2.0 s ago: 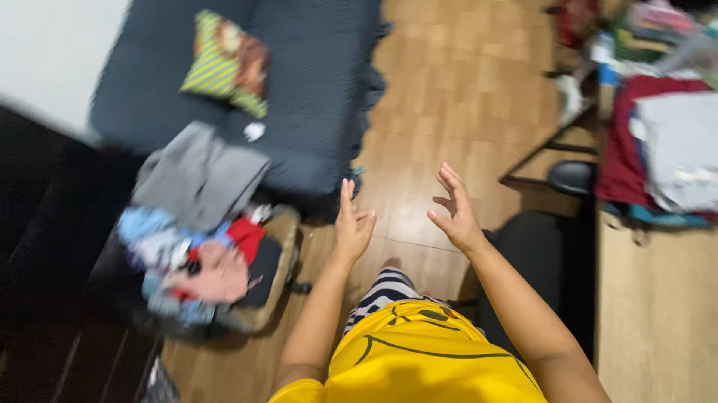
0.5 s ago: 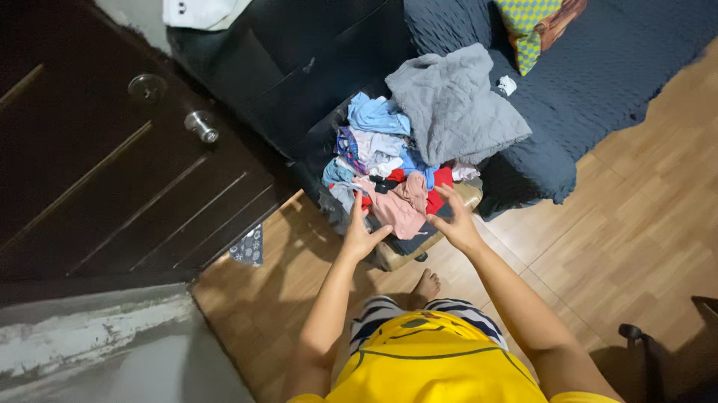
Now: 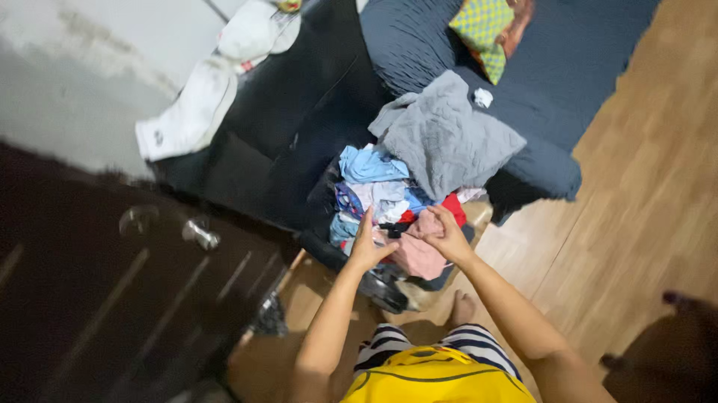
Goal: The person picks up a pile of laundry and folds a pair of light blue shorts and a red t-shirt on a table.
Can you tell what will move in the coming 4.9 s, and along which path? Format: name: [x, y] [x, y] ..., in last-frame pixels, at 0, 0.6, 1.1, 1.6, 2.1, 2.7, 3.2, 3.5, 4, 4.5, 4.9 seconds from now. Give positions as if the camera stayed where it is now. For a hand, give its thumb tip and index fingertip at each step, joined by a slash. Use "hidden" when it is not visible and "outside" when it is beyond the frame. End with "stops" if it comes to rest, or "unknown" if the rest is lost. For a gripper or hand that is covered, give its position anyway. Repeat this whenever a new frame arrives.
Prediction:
bundle of mixed laundry: [384, 193] [384, 193] [405, 172] [401, 173] [367, 180] [296, 174] [307, 196] [374, 215] outside hidden hidden
light blue shorts: [342, 229] [342, 229] [342, 229] hidden hidden [317, 254] [315, 267] [327, 274] [433, 280] outside outside
left hand: [396, 248]/[369, 207] [397, 203]/[375, 164] [394, 210]/[379, 170] [393, 217]/[383, 191] [360, 228]/[354, 201] [327, 216]/[319, 184] [346, 229]/[339, 187] [394, 244]/[394, 195] [648, 305]/[676, 235] outside unknown
right hand: [423, 237]/[430, 207] [426, 211]/[446, 188] [414, 199]/[439, 177] [405, 204]/[417, 187] [364, 214]/[371, 202] [337, 207]/[346, 184] [359, 215]/[377, 194] [400, 222]/[424, 203] [694, 311]/outside unknown

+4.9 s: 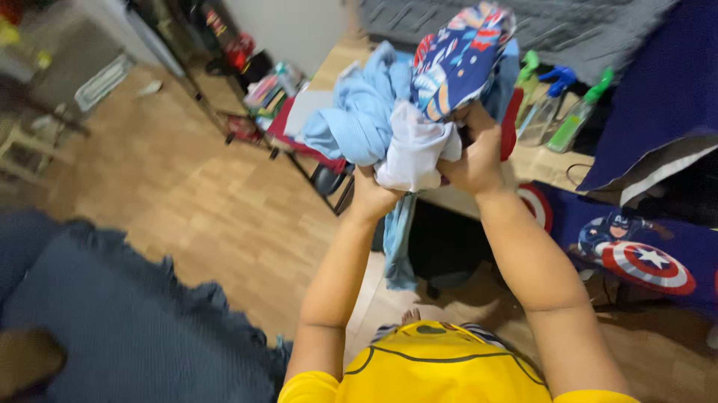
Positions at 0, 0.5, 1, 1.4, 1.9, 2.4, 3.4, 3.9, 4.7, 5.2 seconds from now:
bundle of mixed laundry: [415, 112] [443, 126] [440, 120] [444, 130] [447, 114] stops
light blue shorts: [398, 246] [402, 231] [398, 230] [398, 234] [402, 222] [394, 215] [409, 177] [403, 155] [389, 148] [388, 144]
left hand: [421, 178]/[392, 129] [429, 177]/[418, 154] [420, 190]/[411, 161] [424, 191]/[415, 167] [422, 216]/[410, 192] [414, 172]/[411, 167] [414, 102]/[408, 84] [401, 172]/[388, 149] [372, 129]/[350, 105] [383, 135]/[389, 129]
right hand: [419, 139]/[437, 107] [445, 159]/[448, 140] [449, 170]/[454, 146] [425, 222]/[422, 211] [421, 173]/[423, 166] [439, 182]/[426, 156] [425, 187]/[427, 197] [411, 154]/[400, 141] [405, 122]/[404, 109] [403, 122]/[407, 95]

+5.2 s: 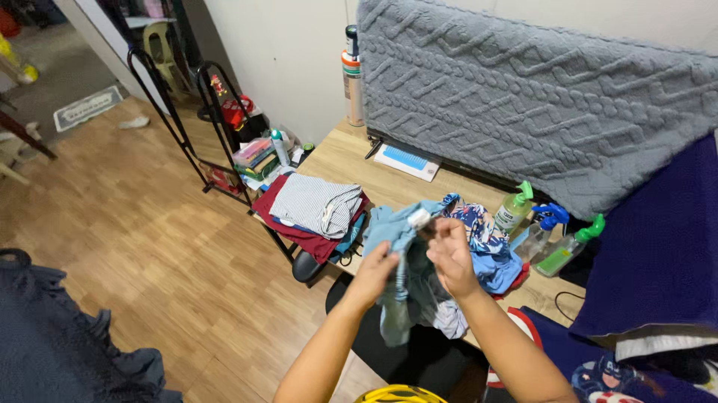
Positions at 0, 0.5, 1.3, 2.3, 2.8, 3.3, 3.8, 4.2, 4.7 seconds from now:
light blue shorts: [402, 263] [399, 265] [410, 272] [402, 265] [398, 272] [389, 271] [402, 276] [396, 277] [371, 303]
left hand: [400, 257]/[406, 249] [369, 254]/[362, 233] [376, 255]/[391, 225] [388, 252]/[394, 242] [373, 248]/[384, 236] [365, 247]/[378, 230] [373, 274]/[363, 255] [359, 288]/[352, 288] [340, 278]/[341, 271]
right hand: [427, 254]/[433, 224] [426, 247]/[426, 235] [416, 253]/[407, 236] [396, 269]/[391, 256] [399, 251]/[389, 257] [405, 259]/[406, 241] [413, 251]/[403, 247] [420, 251]/[406, 239] [391, 281]/[380, 264]

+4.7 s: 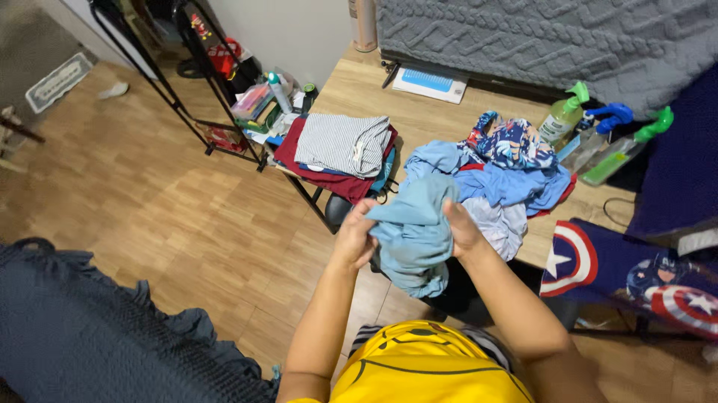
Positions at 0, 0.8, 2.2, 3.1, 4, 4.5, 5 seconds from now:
light blue shorts: [415, 235] [412, 247] [425, 250] [467, 243] [510, 248] [498, 247] [438, 246]
left hand: [378, 215]/[379, 208] [373, 229]/[379, 228] [391, 225]/[409, 222] [441, 246]/[448, 242] [451, 233]/[451, 230] [464, 236]/[457, 233] [379, 205]/[372, 198]
right hand: [436, 210]/[419, 194] [414, 259]/[423, 220] [432, 254]/[432, 222] [475, 239]/[463, 213] [523, 236]/[515, 223] [477, 258]/[486, 225] [457, 250]/[468, 226]

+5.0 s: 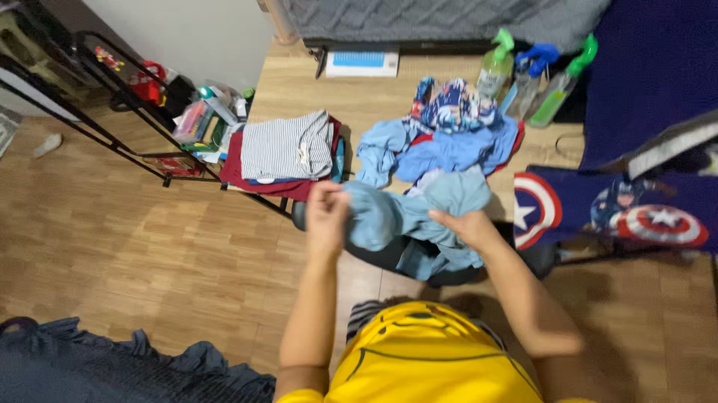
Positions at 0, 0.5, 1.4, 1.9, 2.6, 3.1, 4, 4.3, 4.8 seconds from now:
light blue shorts: [415, 218] [418, 226] [450, 186] [427, 204] [454, 233] [411, 216] [412, 218] [432, 220] [437, 212]
left hand: [347, 194]/[338, 189] [383, 219]/[375, 210] [439, 244]/[415, 205] [408, 195]/[404, 185] [442, 245]/[410, 173] [382, 194]/[395, 178] [387, 220]/[380, 181] [435, 238]/[400, 191] [401, 236]/[395, 190]
right hand: [435, 217]/[439, 191] [426, 205]/[426, 191] [486, 161]/[454, 145] [463, 207]/[447, 208] [445, 202]/[430, 202] [445, 222]/[432, 204] [439, 234]/[433, 219] [451, 201]/[435, 193] [480, 170]/[452, 169]

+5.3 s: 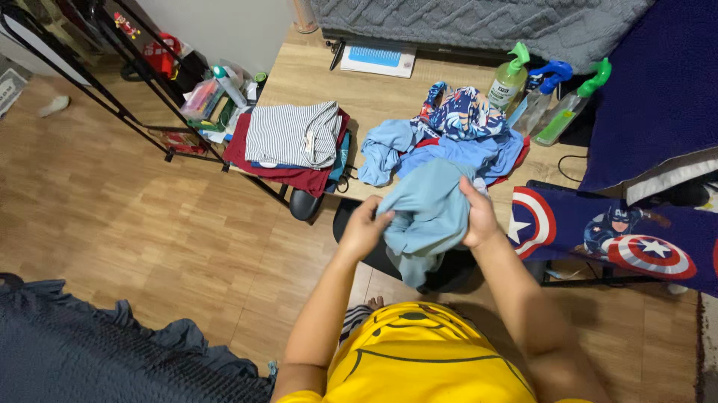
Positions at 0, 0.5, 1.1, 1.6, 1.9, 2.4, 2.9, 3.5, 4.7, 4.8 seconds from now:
light blue shorts: [426, 215] [401, 229] [426, 225] [402, 231] [406, 232] [407, 244] [431, 232] [449, 228] [473, 232] [477, 232]
left hand: [394, 213]/[391, 208] [383, 200]/[394, 194] [400, 231]/[398, 224] [381, 205]/[392, 198] [397, 235]/[389, 205] [388, 229]/[391, 213] [416, 230]/[415, 216] [429, 209]/[438, 200] [498, 248]/[500, 218] [501, 252]/[503, 219]
right hand: [465, 178]/[438, 175] [422, 212]/[432, 209] [457, 182]/[449, 178] [415, 229]/[420, 220] [438, 185]/[432, 196] [415, 231]/[417, 217] [451, 204]/[443, 197] [474, 201]/[479, 187] [472, 224]/[463, 217] [484, 206]/[471, 204]

